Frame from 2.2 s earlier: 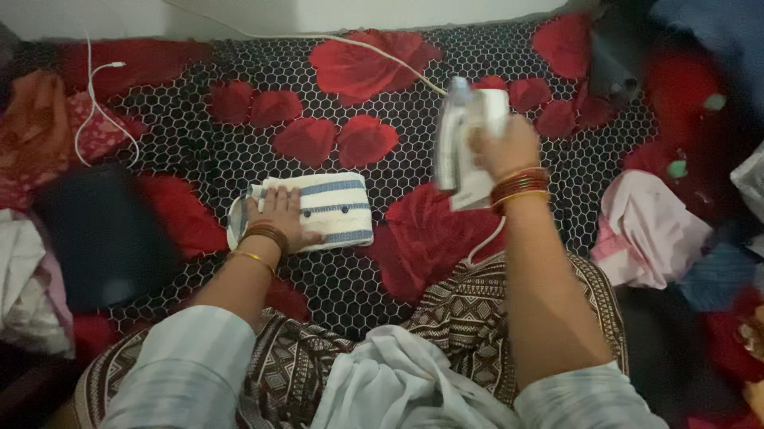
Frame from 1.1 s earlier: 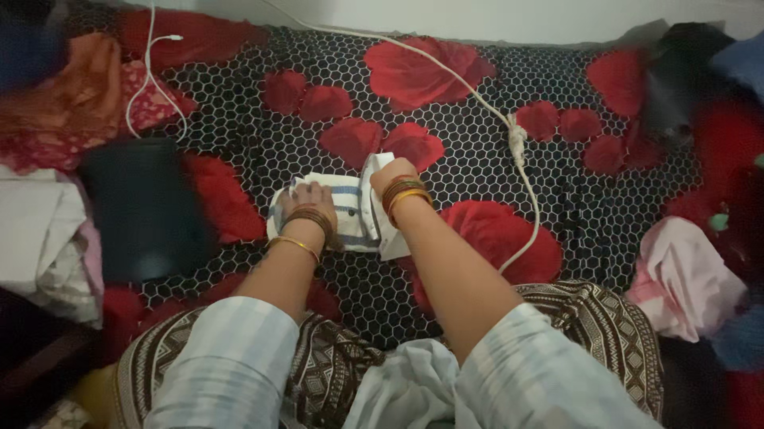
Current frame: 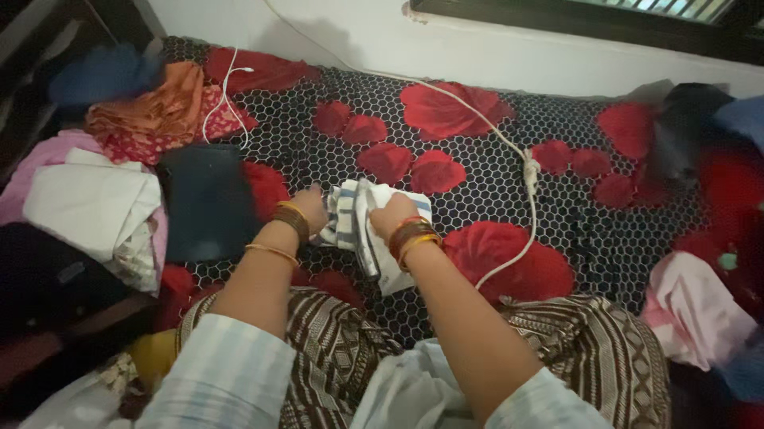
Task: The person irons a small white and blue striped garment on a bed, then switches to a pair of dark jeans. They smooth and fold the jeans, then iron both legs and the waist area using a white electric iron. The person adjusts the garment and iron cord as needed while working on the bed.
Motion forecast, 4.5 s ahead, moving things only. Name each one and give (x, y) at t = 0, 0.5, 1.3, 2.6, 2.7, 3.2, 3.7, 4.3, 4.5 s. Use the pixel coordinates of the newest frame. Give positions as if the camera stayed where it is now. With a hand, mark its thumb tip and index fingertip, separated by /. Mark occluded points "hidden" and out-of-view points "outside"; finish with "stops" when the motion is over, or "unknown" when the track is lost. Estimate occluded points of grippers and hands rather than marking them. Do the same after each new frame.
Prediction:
white and blue striped shirt: (356, 214) (356, 214) (356, 214) (433, 213) (428, 213) (432, 204) (410, 220) (408, 221) (403, 224)
white electric iron: (382, 236) (356, 214) (372, 246) (518, 227) (523, 228) (545, 219) (519, 219) (510, 216) (514, 214)
left hand: (319, 212)/(312, 192) (323, 187)/(313, 165) (317, 198)/(302, 175) (369, 212)/(378, 201) (375, 204)/(384, 198) (382, 210)/(389, 208) (373, 208)/(363, 218) (387, 214)/(385, 217) (384, 222)/(373, 223)
right hand: (373, 211)/(387, 209) (346, 183)/(361, 184) (360, 228)/(375, 225) (510, 213)/(511, 212) (515, 211)/(517, 210) (534, 207)/(538, 208) (515, 205)/(517, 204) stops

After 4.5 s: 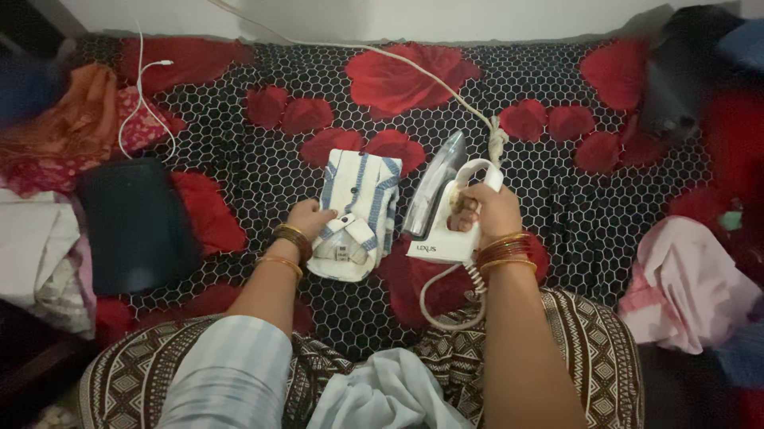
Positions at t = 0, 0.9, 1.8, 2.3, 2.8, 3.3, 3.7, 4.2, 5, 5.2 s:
white and blue striped shirt: (353, 214) (352, 202) (356, 196) (351, 216) (348, 214) (351, 211) stops
white electric iron: (449, 204) (485, 200) (551, 188) (548, 201) stops
left hand: (336, 214)/(326, 215) (395, 229)/(382, 213) (383, 215)/(376, 214) (300, 187)/(301, 184) (310, 196)/(321, 200) (319, 196)/(324, 200) (322, 194)/(323, 201) (322, 197)/(315, 202) stops
right hand: (468, 191)/(469, 190) (493, 185)/(491, 185) (575, 184)/(577, 191) (568, 153)/(569, 148) (393, 207)/(385, 203) (376, 206)/(370, 207) (375, 212)/(360, 210) (372, 204)/(357, 203) (373, 191)/(358, 189) (372, 193)/(362, 191)

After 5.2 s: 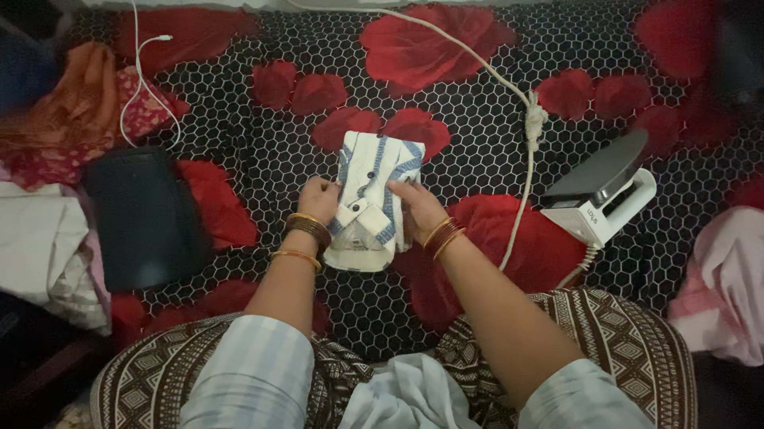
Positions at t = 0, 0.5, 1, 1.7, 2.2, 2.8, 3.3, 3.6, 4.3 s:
left hand: (338, 183)/(332, 189) (338, 180)/(330, 183) (349, 187)/(342, 193) (348, 185)/(338, 193) (353, 207)/(351, 222) (343, 211)/(337, 221) (348, 216)/(334, 233) (335, 209)/(307, 217) (351, 193)/(354, 198)
right hand: (394, 184)/(383, 180) (400, 196)/(400, 190) (400, 199)/(403, 193) (390, 216)/(408, 185) (398, 235)/(401, 215) (401, 244)/(402, 226) (399, 248)/(403, 225) (419, 221)/(421, 216) (393, 206)/(407, 201)

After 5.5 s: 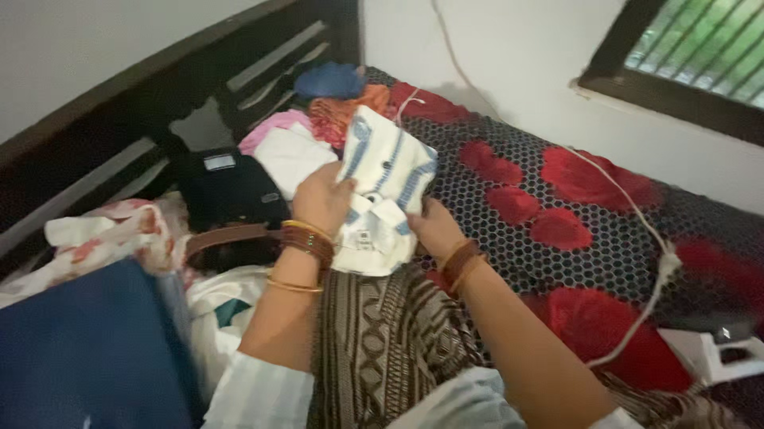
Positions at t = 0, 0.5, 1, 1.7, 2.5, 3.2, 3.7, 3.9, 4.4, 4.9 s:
white and blue striped shirt: (380, 191) (206, 192) (202, 221) (239, 216) stops
left hand: (351, 181)/(343, 167) (174, 195)/(163, 194) (181, 234)/(158, 238) (420, 201)/(413, 201) outside outside outside outside outside outside
right hand: (405, 214)/(401, 199) (255, 192)/(259, 166) (243, 226)/(244, 225) (404, 215)/(409, 205) outside outside outside outside outside outside

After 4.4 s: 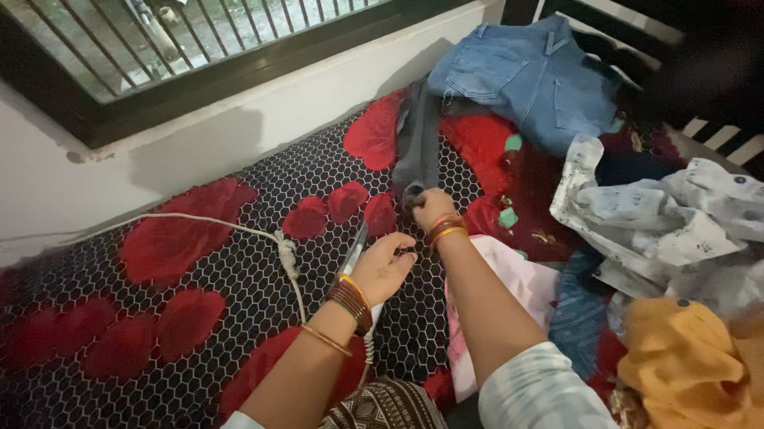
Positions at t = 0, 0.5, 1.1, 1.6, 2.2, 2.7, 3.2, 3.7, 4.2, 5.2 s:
dark gray jeans: (417, 143) (465, 156) (433, 316) (443, 297) outside outside outside outside outside outside
left hand: (413, 256)/(411, 242) (399, 216)/(417, 229) (418, 261)/(423, 243) outside outside outside outside outside outside outside
right hand: (416, 208)/(420, 197) (515, 184)/(522, 185) (491, 280)/(463, 297) (453, 221)/(438, 220) outside outside outside/(123, 406) (79, 371)/(57, 349) (59, 343)/(53, 302) (234, 398)/(258, 384)

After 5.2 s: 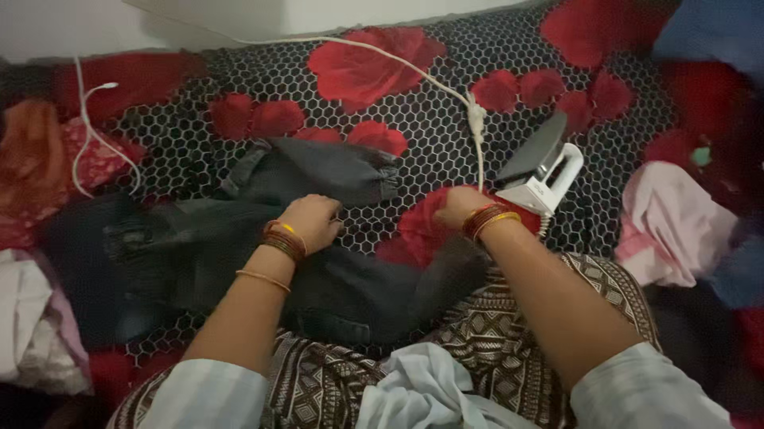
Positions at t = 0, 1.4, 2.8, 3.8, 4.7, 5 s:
dark gray jeans: (245, 250) (265, 239) (264, 239) (283, 242) (279, 236) (294, 217)
left hand: (339, 228)/(334, 215) (361, 171)/(358, 178) (373, 195)/(366, 186) (207, 187)/(195, 184) (163, 228)/(131, 243) (166, 215)/(140, 215)
right hand: (438, 217)/(452, 214) (398, 191)/(405, 188) (390, 208)/(409, 184) (466, 135)/(480, 116) (374, 146)/(384, 135) (454, 82)/(464, 74)

